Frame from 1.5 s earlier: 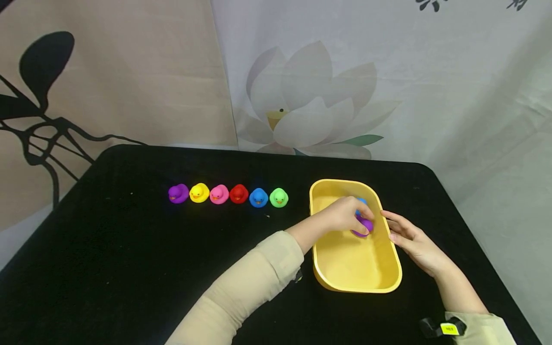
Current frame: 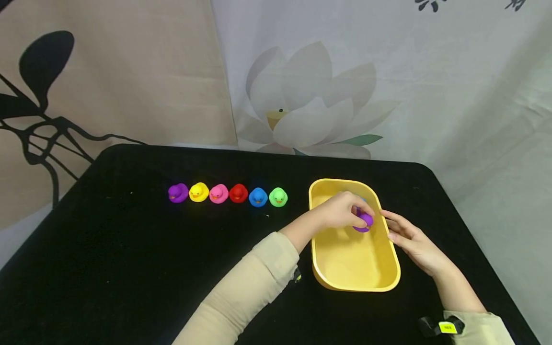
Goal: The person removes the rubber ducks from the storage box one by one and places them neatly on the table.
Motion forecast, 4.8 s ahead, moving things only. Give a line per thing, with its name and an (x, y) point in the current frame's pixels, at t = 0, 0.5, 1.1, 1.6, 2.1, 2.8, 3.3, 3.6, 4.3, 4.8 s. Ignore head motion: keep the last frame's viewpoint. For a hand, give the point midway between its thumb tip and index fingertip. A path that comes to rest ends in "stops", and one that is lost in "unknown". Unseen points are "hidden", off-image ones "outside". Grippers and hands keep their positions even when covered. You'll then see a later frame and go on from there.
purple rubber duck: (363, 222) (362, 216) (353, 212) (336, 212) (307, 213) (260, 207) (231, 201) (213, 199) (180, 192) (163, 187)
left hand: (365, 221) (363, 214) (353, 212) (335, 211) (306, 213) (256, 207) (227, 201) (209, 199) (175, 191) (157, 184)

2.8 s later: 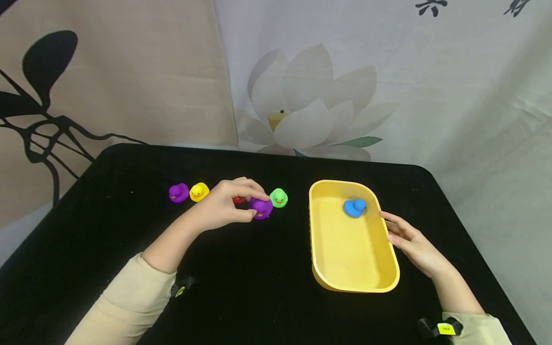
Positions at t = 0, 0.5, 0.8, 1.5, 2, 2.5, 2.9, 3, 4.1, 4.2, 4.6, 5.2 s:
purple rubber duck: (260, 207) (232, 201) (214, 199) (181, 192) (164, 187) (156, 187) (156, 188) (156, 188) (158, 191) stops
left hand: (257, 207) (227, 201) (210, 198) (176, 190) (159, 184) (150, 183) (148, 183) (148, 183) (151, 186) (151, 186) (149, 183) (156, 174)

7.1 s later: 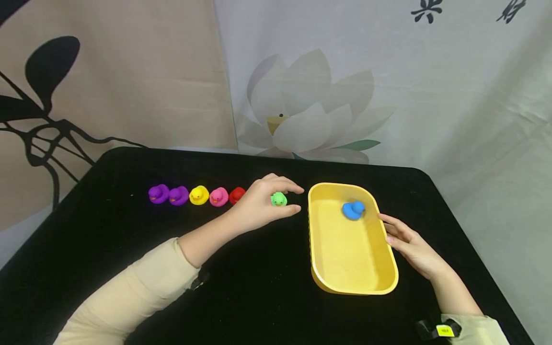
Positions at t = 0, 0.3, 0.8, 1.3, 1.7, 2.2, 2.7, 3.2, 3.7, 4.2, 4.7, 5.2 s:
blue rubber duck: (354, 211) (354, 211) (354, 211) (354, 211) (354, 211) (355, 210) (355, 210) (356, 212) (355, 211) (355, 209) (355, 208) (336, 208)
left hand: (295, 200) (316, 206) (340, 210) (351, 201) (356, 203) (358, 205) (357, 208) (357, 211) (356, 208) (357, 206) (355, 204) (336, 206)

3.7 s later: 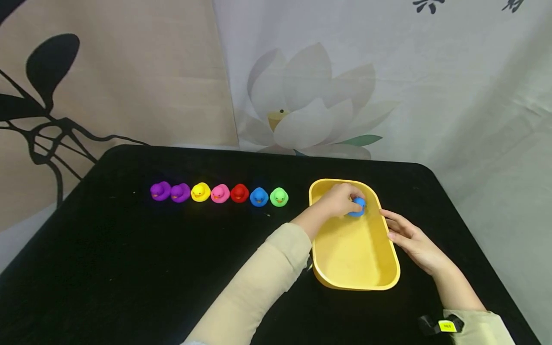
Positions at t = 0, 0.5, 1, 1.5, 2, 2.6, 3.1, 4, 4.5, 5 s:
blue rubber duck: (356, 207) (356, 205) (357, 204) (337, 204) (307, 203) (263, 199) (230, 193) (177, 183) (155, 180) (141, 182)
left hand: (358, 204) (358, 202) (356, 200) (336, 202) (306, 202) (259, 197) (224, 193) (171, 178) (148, 175) (135, 176)

